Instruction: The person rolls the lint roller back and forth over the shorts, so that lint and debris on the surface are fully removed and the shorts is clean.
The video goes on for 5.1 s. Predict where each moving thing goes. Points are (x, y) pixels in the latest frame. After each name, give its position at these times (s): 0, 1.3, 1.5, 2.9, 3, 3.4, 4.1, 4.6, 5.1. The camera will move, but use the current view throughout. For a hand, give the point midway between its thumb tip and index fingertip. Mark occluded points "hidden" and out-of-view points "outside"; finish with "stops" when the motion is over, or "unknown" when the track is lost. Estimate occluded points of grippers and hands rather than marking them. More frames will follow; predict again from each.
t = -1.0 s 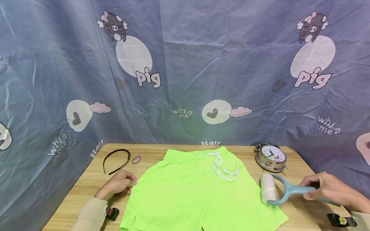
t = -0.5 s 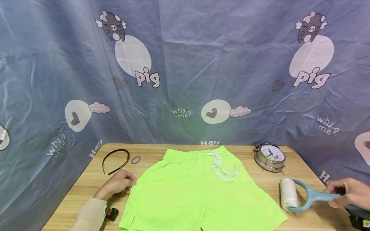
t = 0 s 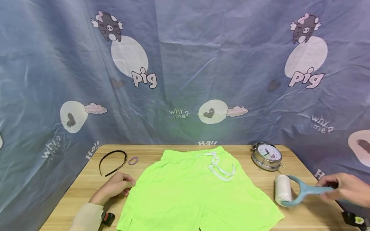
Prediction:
blue lint roller with white roll: (304, 190) (147, 205) (145, 208) (152, 213) (153, 212) (163, 214) (180, 213) (192, 212) (197, 213)
left hand: (136, 186) (127, 207) stops
right hand: (323, 192) (164, 207) (161, 213) (166, 217) (168, 217) (178, 218) (195, 218) (207, 218) (212, 219)

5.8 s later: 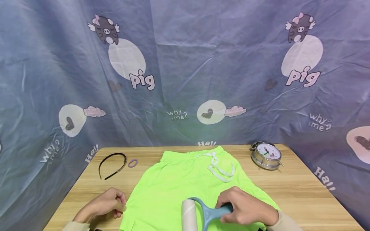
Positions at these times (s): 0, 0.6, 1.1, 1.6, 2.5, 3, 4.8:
blue lint roller with white roll: (208, 214) (221, 213) (226, 211) (236, 211) (249, 212) (261, 214) (322, 227)
right hand: (223, 221) (237, 219) (244, 218) (254, 219) (267, 219) (282, 223) outside

